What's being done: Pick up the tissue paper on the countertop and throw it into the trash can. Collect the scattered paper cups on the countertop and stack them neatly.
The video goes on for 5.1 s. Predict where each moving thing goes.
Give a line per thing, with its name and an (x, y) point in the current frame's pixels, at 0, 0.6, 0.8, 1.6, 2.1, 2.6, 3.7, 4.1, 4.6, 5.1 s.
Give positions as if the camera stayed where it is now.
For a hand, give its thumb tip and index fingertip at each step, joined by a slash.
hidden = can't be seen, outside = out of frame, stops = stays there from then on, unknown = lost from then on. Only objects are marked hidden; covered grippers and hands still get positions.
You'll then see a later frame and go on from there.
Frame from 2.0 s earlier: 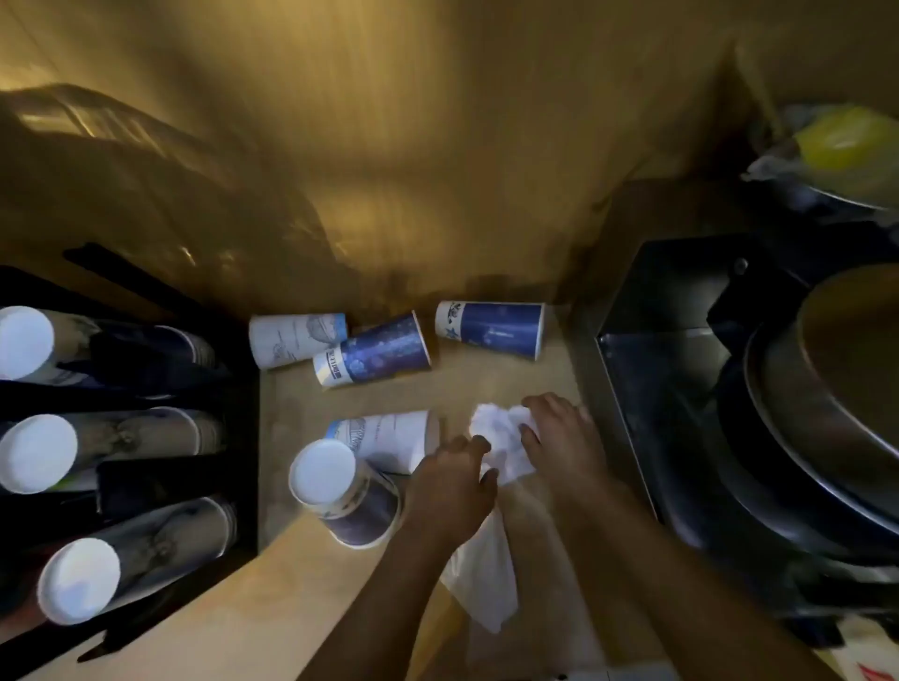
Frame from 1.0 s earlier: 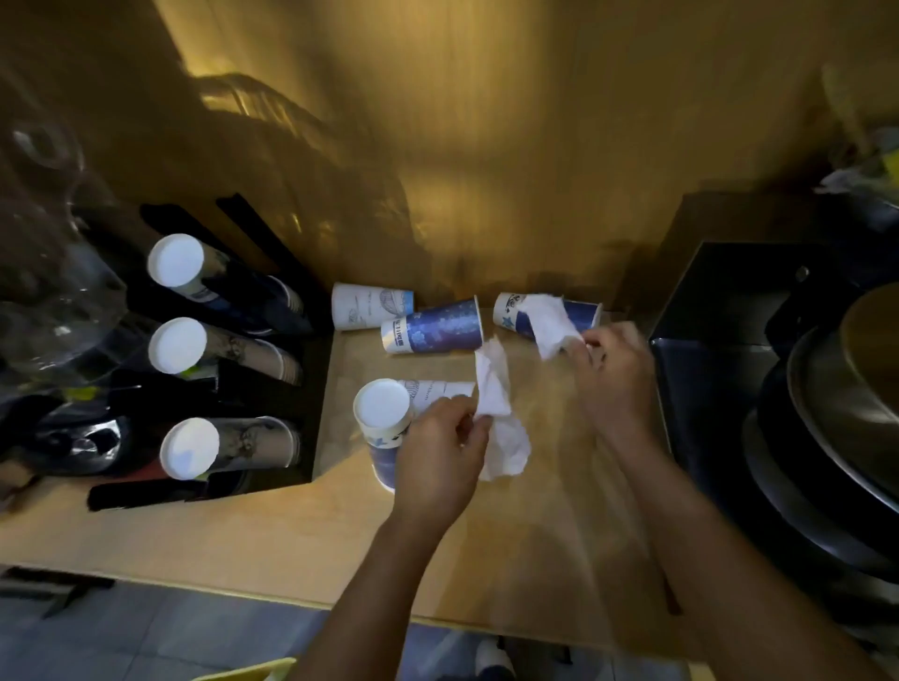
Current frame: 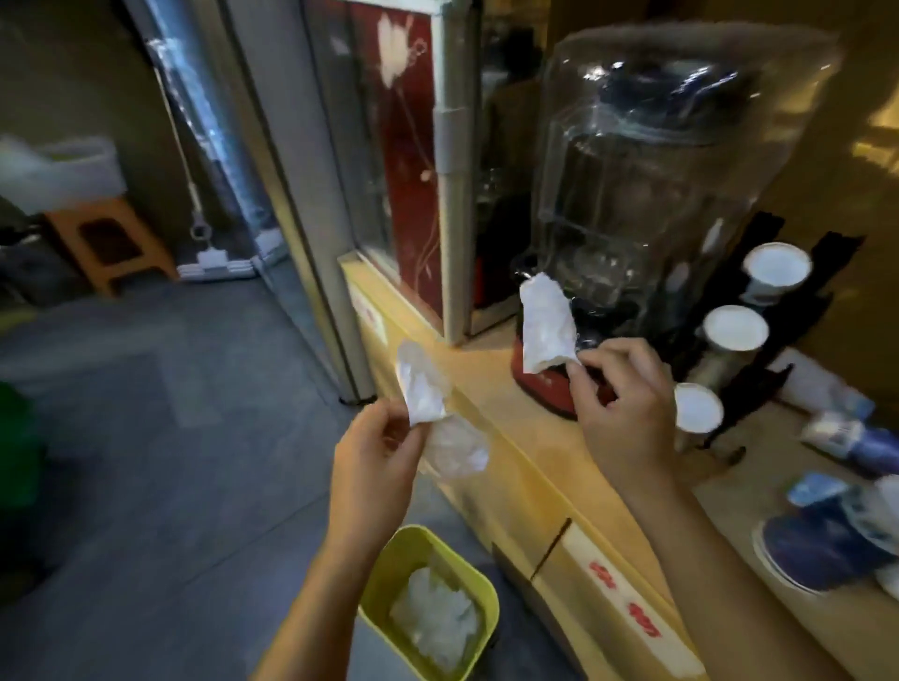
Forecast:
long white tissue: (435, 414) (387, 556) (407, 593) (418, 587) hidden hidden hidden hidden hidden hidden
crumpled white tissue: (546, 324) (428, 501) (434, 555) (430, 574) hidden hidden hidden hidden hidden hidden
white paper cup with light blue band: (818, 389) (818, 389) (818, 389) (818, 389) (818, 389) (818, 389) (818, 389) (825, 384) (797, 394) outside
white paper cup with light blue band: outside outside outside outside outside outside outside (848, 518) (848, 523) outside
left hand: (423, 422)/(425, 428) (378, 566)/(376, 564) (399, 597)/(397, 602) (405, 554)/(393, 543) (423, 378)/(412, 360) (769, 298)/(748, 276) outside/(885, 352) (853, 386)/(850, 368) (825, 405)/(824, 373) outside
right hand: (576, 363)/(579, 356) (440, 528)/(437, 523) (441, 574)/(441, 577) (424, 535)/(426, 523) (434, 365)/(436, 347) (763, 295)/(770, 258) (885, 462)/(878, 446) (822, 506)/(820, 472) (827, 503)/(831, 454) outside

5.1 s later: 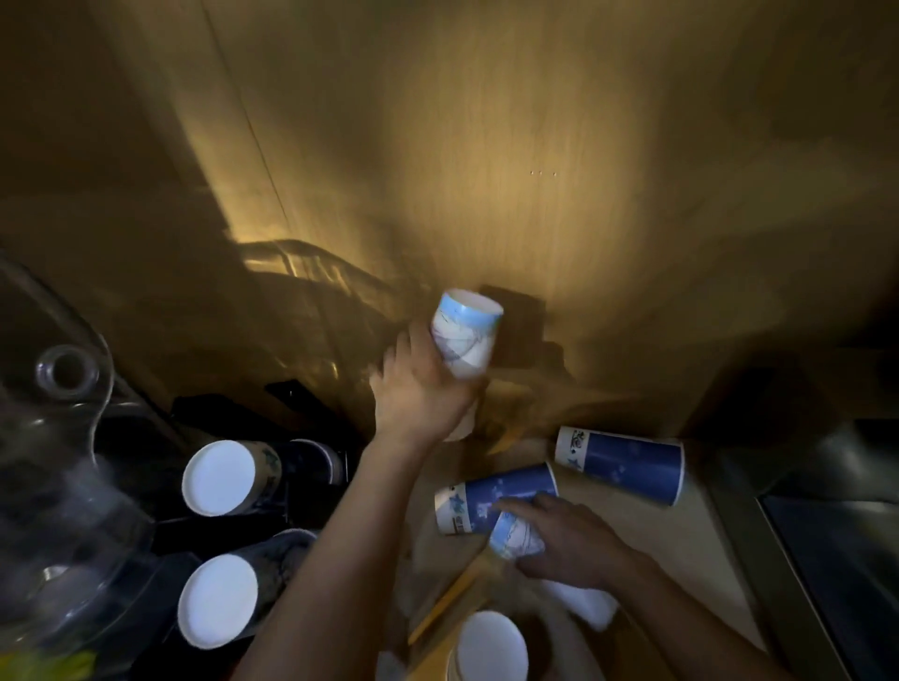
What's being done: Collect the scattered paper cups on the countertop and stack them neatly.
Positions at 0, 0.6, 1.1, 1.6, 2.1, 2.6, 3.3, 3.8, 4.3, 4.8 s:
white paper cup with light blue band: (462, 351) (643, 537) (632, 633) (620, 657) hidden hidden hidden hidden hidden hidden
white paper cup with light blue band: (551, 564) (657, 627) (731, 570) (683, 587) (630, 627) stops
dark blue paper cup: (494, 498) (494, 498) (494, 498) (494, 498) (494, 498) (494, 498) (495, 470) (487, 481) (489, 501) (485, 504)
dark blue paper cup: (622, 463) (622, 463) (622, 463) (622, 463) (622, 463) (622, 463) (631, 472) (637, 497) (607, 438) (531, 417)
left hand: (483, 369)/(431, 329) (687, 576)/(606, 482) outside/(599, 556) outside/(618, 594) (663, 673)/(635, 596) (640, 567)/(616, 497) (480, 493)/(448, 459) (493, 470)/(460, 427) (508, 497)/(474, 451) (507, 512)/(471, 465)
right hand: (512, 557)/(492, 490) (615, 562)/(638, 499) (719, 555)/(768, 497) (699, 617)/(736, 549) (632, 661)/(636, 593) (647, 537)/(644, 521) (588, 472)/(589, 429) (588, 489)/(598, 432) (585, 455)/(605, 384) (534, 443)/(566, 366)

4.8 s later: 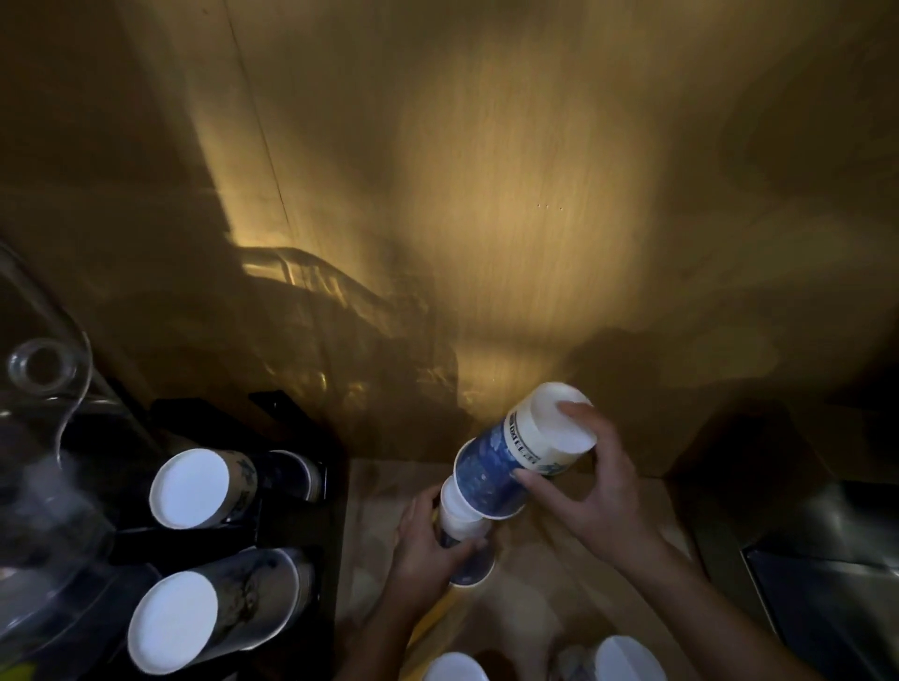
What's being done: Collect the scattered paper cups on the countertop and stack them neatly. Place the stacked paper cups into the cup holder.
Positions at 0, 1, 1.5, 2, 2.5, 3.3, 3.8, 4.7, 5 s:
dark blue paper cup: (520, 452) (485, 520) (484, 552) (490, 548) stops
nested tall dark blue paper cups: (455, 670) (455, 670) (455, 670) outside outside outside outside outside outside
white paper cup with green patch: hidden hidden hidden hidden hidden outside (395, 653) (458, 572) (565, 542)
left hand: (486, 544)/(454, 491) (489, 561)/(465, 509) (438, 561)/(421, 545) outside outside/(397, 646) outside/(373, 555) outside/(384, 557) outside/(410, 571) outside/(439, 578)
right hand: (520, 478)/(559, 402) (489, 527)/(492, 485) (475, 561)/(477, 550) outside outside/(471, 634) (434, 609)/(422, 649) (452, 550)/(442, 586) (498, 522)/(461, 484) (592, 555)/(634, 476)

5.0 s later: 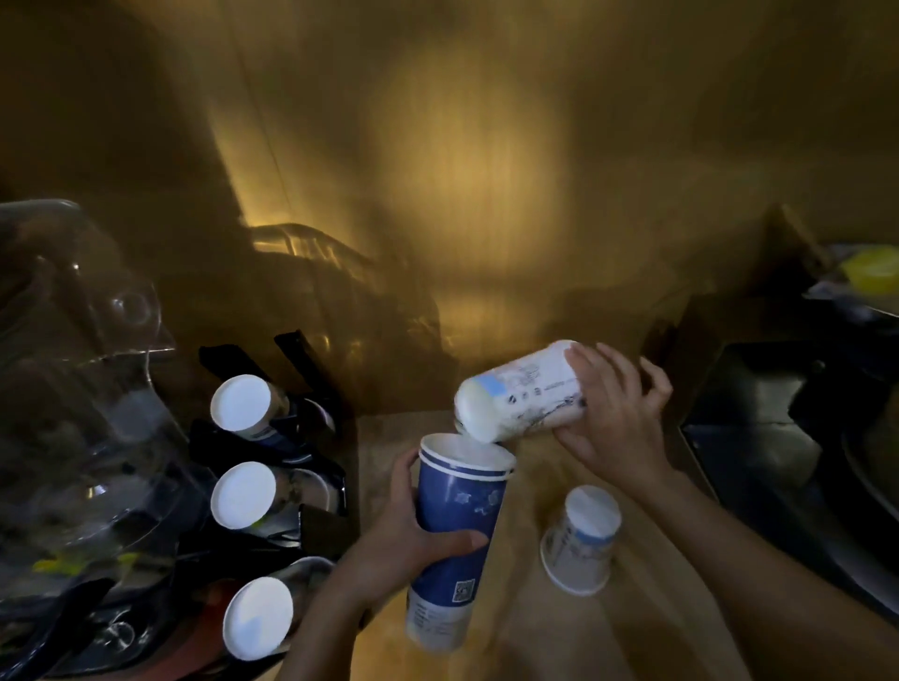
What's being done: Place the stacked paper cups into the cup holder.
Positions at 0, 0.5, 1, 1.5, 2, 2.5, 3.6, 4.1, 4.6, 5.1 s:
nested tall dark blue paper cups: (454, 541) (476, 542) (475, 544) (486, 519) (456, 562) (450, 559) (438, 535) (379, 425) (236, 323) (221, 339)
white paper cup with green patch: (523, 392) (589, 488) (579, 543) (579, 543) (579, 543) (579, 543) (579, 543) (579, 543) hidden hidden
left hand: (485, 544)/(438, 444) (505, 540)/(456, 469) (509, 545)/(455, 471) (526, 532)/(477, 448) (476, 550)/(456, 484) (452, 539)/(442, 473) (437, 504)/(415, 449) (329, 433)/(352, 418) (136, 338)/(225, 328) (133, 349)/(211, 336)
right hand: (552, 422)/(572, 352) (566, 542)/(604, 483) (595, 573)/(610, 522) (528, 467)/(517, 459) (465, 453)/(463, 472) (467, 431)/(462, 448) (468, 417)/(451, 424) (398, 460)/(396, 366) (248, 395)/(266, 323) (239, 395)/(258, 337)

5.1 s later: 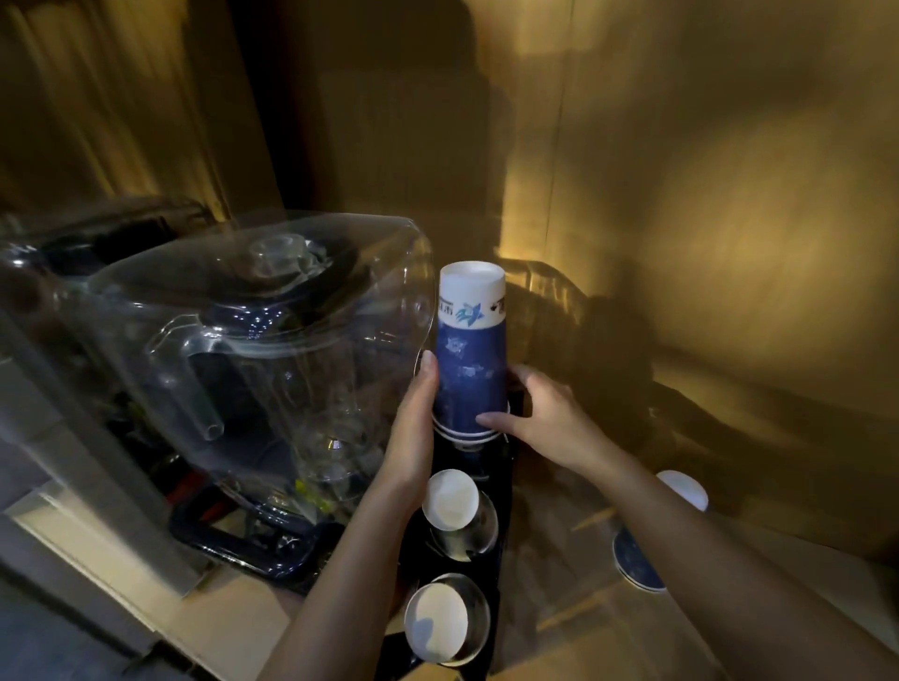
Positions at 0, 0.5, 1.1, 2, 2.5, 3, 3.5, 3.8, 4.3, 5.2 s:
nested tall dark blue paper cups: (469, 354) (472, 389) (482, 415) (471, 421) stops
white paper cup with green patch: hidden hidden hidden outside outside (653, 544) (515, 542) (445, 575) (442, 611) (444, 618)
left hand: (434, 352)/(473, 352) (464, 353)/(447, 348) (484, 409)/(473, 371) (795, 666)/outside (702, 666)/outside (587, 551)/(603, 563) (428, 539)/(455, 536) (383, 546)/(435, 546) (412, 555)/(438, 550) (616, 511)/(603, 452)
right hand: (474, 409)/(493, 359) (467, 410)/(501, 322) (489, 422)/(485, 376) outside/(838, 659) outside/(753, 654) (636, 581)/(674, 503) (513, 610)/(559, 433) (438, 642)/(457, 501) (441, 653)/(441, 562) (601, 533)/(598, 465)

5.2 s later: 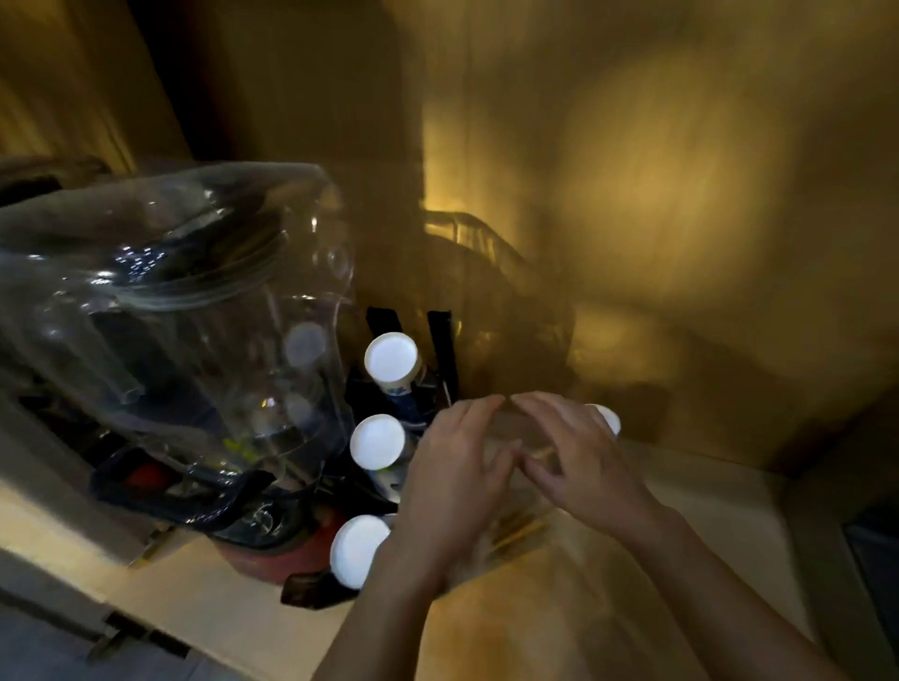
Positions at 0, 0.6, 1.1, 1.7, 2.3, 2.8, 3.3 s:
dark blue paper cup: (601, 425) (588, 449) (580, 476) (575, 369) (392, 296) (396, 341) (404, 351)
left hand: (516, 432)/(507, 381) (578, 414)/(560, 404) (564, 448)/(582, 464) (524, 387)/(546, 400) (351, 303)/(370, 304) (380, 323)/(374, 314) (399, 335)/(383, 313)
right hand: (512, 456)/(510, 397) (585, 433)/(612, 393) (568, 476)/(597, 433) (565, 369)/(615, 298) (375, 316)/(413, 211) (388, 352)/(402, 296) (401, 355)/(403, 314)

